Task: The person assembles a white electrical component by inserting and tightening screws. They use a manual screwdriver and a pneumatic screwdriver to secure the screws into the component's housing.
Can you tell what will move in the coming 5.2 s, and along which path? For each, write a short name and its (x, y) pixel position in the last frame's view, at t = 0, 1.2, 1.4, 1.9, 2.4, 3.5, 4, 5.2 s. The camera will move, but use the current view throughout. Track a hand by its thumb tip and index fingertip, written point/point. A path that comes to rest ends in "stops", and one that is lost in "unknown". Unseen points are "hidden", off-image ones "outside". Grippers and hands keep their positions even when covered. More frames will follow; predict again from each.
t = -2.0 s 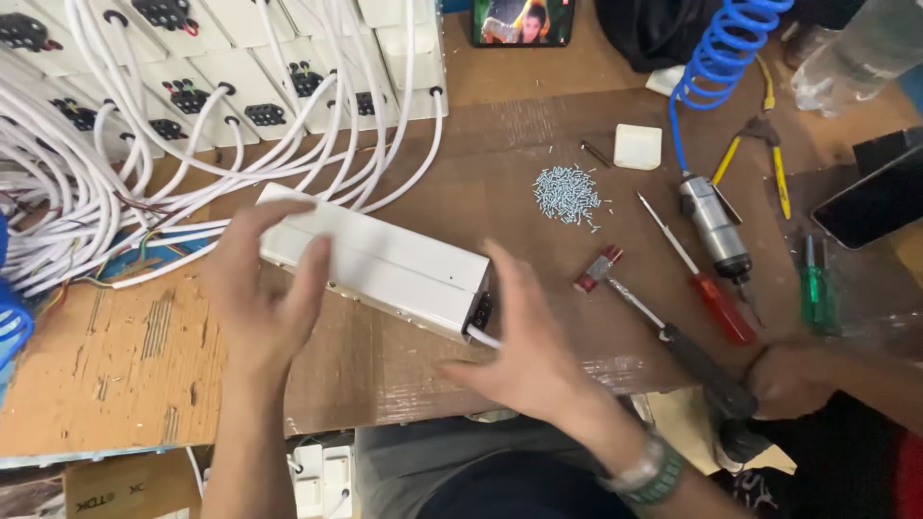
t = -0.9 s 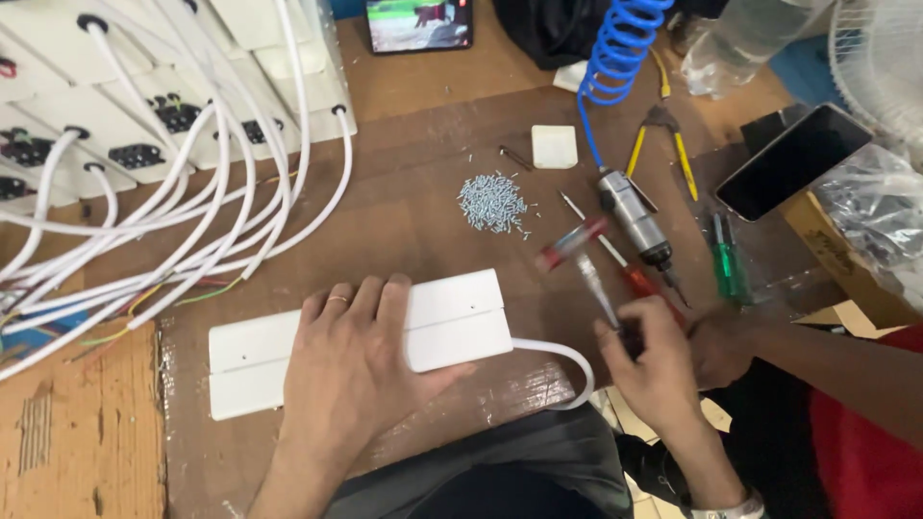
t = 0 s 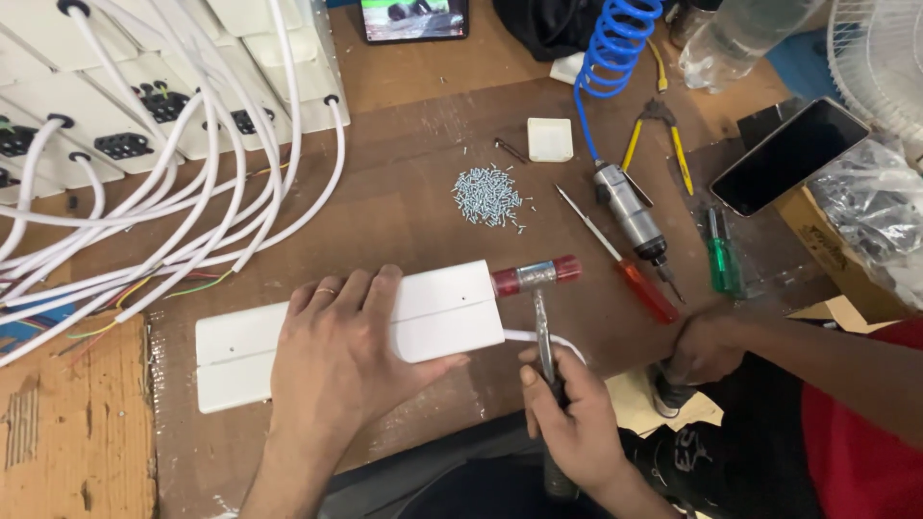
red-tipped mallet with black grip: (549, 369) (625, 324) (588, 300) (557, 311) (548, 215) (69, 329) (60, 350) (511, 242)
left hand: (462, 356)/(386, 274) (470, 363)/(389, 283) (479, 361)/(385, 276) (485, 349)/(394, 271) (487, 359)/(413, 287) (378, 335)/(350, 313) (399, 334)/(350, 294) (508, 345)/(417, 269)
right hand: (526, 379)/(520, 360) (631, 356)/(603, 313) (597, 308)/(618, 309) (506, 339)/(535, 311) (783, 217)/(688, 222) (44, 429)/(175, 316) (85, 470)/(146, 357) (744, 342)/(618, 290)

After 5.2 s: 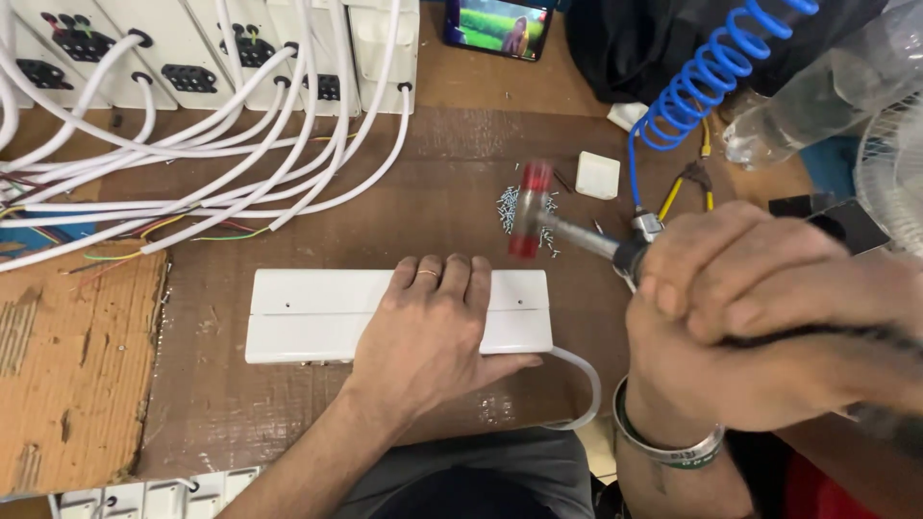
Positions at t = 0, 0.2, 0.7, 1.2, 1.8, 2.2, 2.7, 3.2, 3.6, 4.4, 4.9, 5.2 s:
white rectangular housing with cable: (399, 314) (396, 314) (416, 305) (418, 297) (399, 312) (406, 305) (415, 307) (405, 309) stops
red-tipped mallet with black grip: (635, 259) (618, 250) (550, 191) (313, 252) (686, 329) (618, 338) (625, 338) (625, 338) (625, 338) (625, 338) (625, 338) hidden
small silver screw: hidden hidden hidden hidden hidden hidden hidden hidden hidden hidden (577, 231) (519, 298)
left hand: (542, 357)/(467, 264) (538, 354)/(462, 267) (533, 343)/(467, 268) (441, 237)/(452, 211) (542, 354)/(466, 260) (544, 351)/(472, 258) (543, 343)/(479, 257) (515, 346)/(484, 254) (526, 349)/(489, 259) stops
right hand: (922, 395)/(750, 326) (837, 375)/(712, 301) (695, 286)/(629, 257) (312, 239)/(336, 254) (804, 341)/(755, 331) (691, 374)/(643, 348) (548, 342)/(564, 246) (509, 360)/(520, 264) (578, 240)/(577, 228) (554, 240)/(555, 237) (593, 250)/(587, 236) (536, 306)/(529, 298)

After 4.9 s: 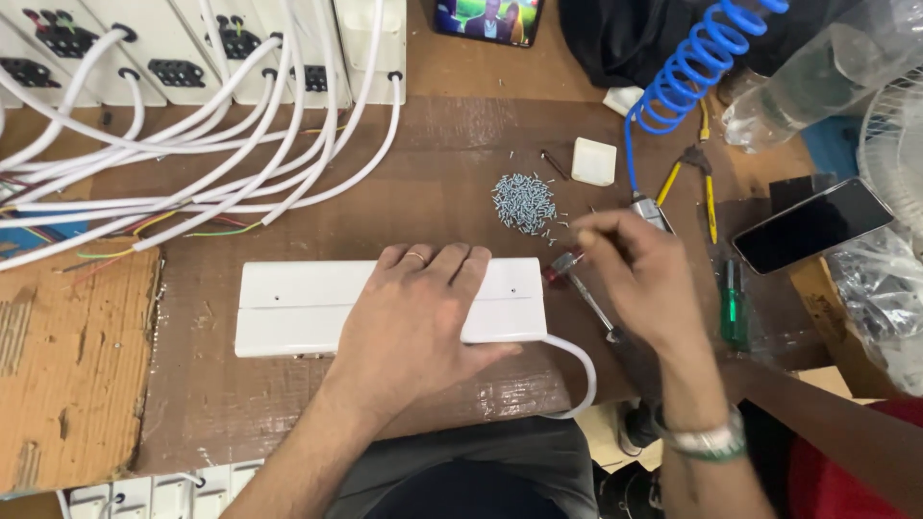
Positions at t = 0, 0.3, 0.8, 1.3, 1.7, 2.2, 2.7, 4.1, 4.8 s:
small silver screw: (567, 223) (507, 293) (507, 289) (510, 289) (517, 286) (505, 288) hidden hidden (510, 292)
left hand: (516, 349)/(471, 252) (510, 347)/(475, 253) (513, 343)/(473, 250) (511, 343)/(469, 258) (512, 344)/(474, 256) (500, 340)/(461, 254) (502, 346)/(472, 257) (494, 344)/(452, 259) (505, 342)/(464, 259)
right hand: (584, 242)/(577, 228) (524, 302)/(517, 293) (518, 296)/(515, 285) (528, 307)/(510, 288) (533, 299)/(521, 284) (515, 311)/(502, 268) (527, 306)/(515, 293) (515, 298)/(526, 277) (522, 311)/(511, 279)

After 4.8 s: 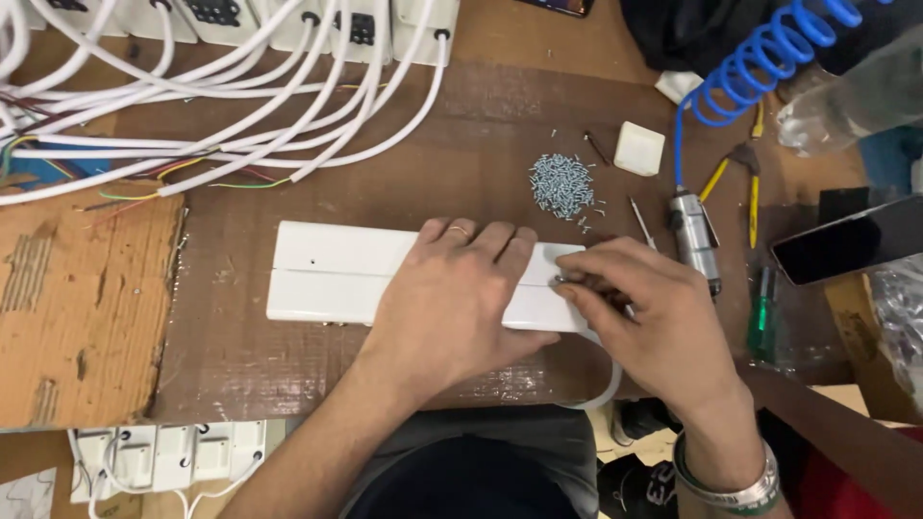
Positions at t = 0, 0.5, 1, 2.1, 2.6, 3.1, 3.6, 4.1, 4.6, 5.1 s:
white rectangular housing with cable: (428, 278) (427, 278) (427, 277) (412, 281) (407, 283) (417, 284) (415, 279) (405, 280) stops
silver pneumatic screwdriver: (695, 242) (695, 242) (695, 242) (695, 242) (695, 242) (693, 243) (764, 253) (633, 267) (670, 264) (833, 267)
small silver screw: (557, 278) (554, 279) (553, 278) (536, 278) (534, 274) (525, 269) stops
left hand: (547, 330)/(513, 238) (546, 337)/(517, 243) (547, 333)/(515, 244) (541, 328)/(522, 241) (545, 326)/(525, 236) (563, 337)/(525, 235) (547, 337)/(519, 232) (417, 304)/(342, 220) (43, 321)/(36, 261) (625, 437)/(645, 424)
right hand: (571, 300)/(564, 265) (569, 291)/(562, 274) (572, 292)/(565, 278) (570, 291)/(561, 273) (572, 289)/(572, 278) (668, 252)/(714, 243) (743, 249)/(711, 222) (628, 243)/(608, 230) (659, 269)/(647, 253) (844, 253)/(766, 212)

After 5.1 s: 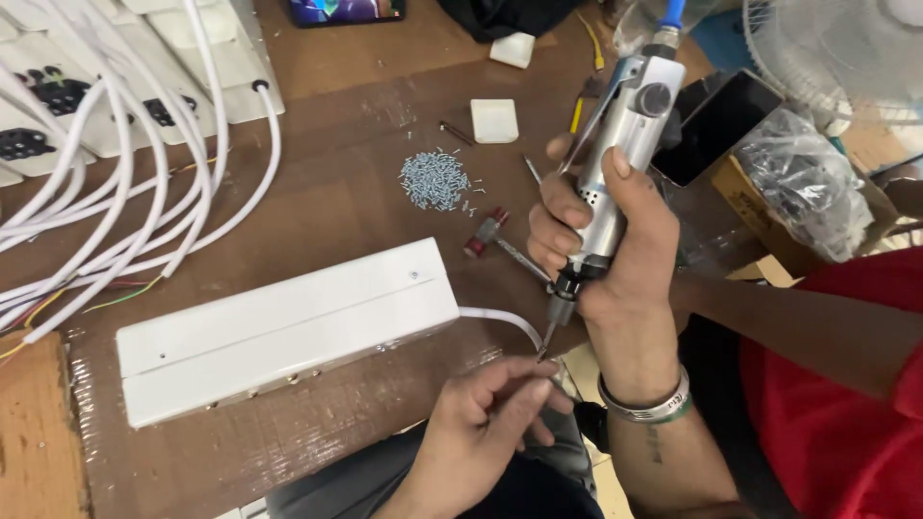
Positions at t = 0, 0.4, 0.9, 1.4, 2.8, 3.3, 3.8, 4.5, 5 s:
white rectangular housing with cable: (288, 332) (288, 332) (288, 332) (288, 332) (300, 330) (308, 329) stops
silver pneumatic screwdriver: (617, 173) (617, 182) (612, 188) (625, 195) (484, 143) (426, 181) (459, 182) (457, 199) (453, 211)
left hand: (540, 392)/(559, 372) (532, 374)/(547, 384) (533, 366)/(542, 386) (521, 414)/(533, 378) (397, 288)/(394, 280) (447, 331)/(386, 246) (446, 328)/(399, 250) stops
right hand: (621, 157)/(556, 145) (620, 166)/(566, 155) (611, 172)/(555, 160) (628, 182)/(571, 164) (418, 192)/(401, 133) (390, 283)/(329, 234) (401, 271)/(359, 232) (406, 289)/(379, 253) (388, 299)/(358, 254)

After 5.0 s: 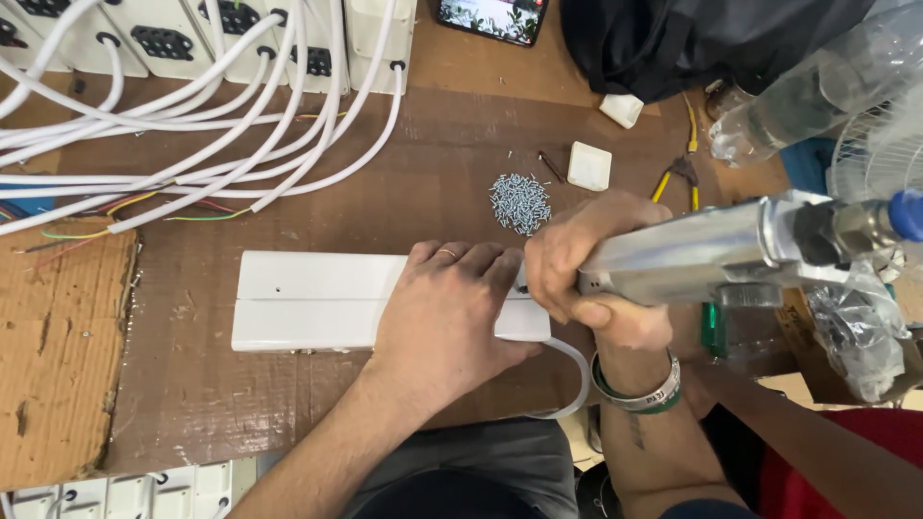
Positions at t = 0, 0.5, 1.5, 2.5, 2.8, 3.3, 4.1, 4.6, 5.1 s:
white rectangular housing with cable: (391, 301) (391, 301) (392, 303) (395, 308) (399, 321) (411, 322) (430, 323) stops
silver pneumatic screwdriver: (692, 257) (685, 256) (678, 247) (670, 239) (653, 228) (767, 216) (755, 233) (759, 233) (759, 246)
left hand: (531, 346)/(507, 265) (533, 343)/(505, 265) (533, 343)/(507, 261) (526, 348)/(504, 271) (528, 358)/(509, 268) (524, 340)/(520, 297) (584, 332)/(592, 334) (601, 362)/(609, 353) (598, 366)/(608, 370)
right hand: (582, 313)/(567, 263) (566, 314)/(569, 258) (577, 312)/(573, 266) (575, 309)/(566, 261) (572, 275)/(560, 222) (777, 194)/(747, 172) (771, 209)/(737, 189) (790, 207)/(759, 192) (794, 214)/(762, 202)

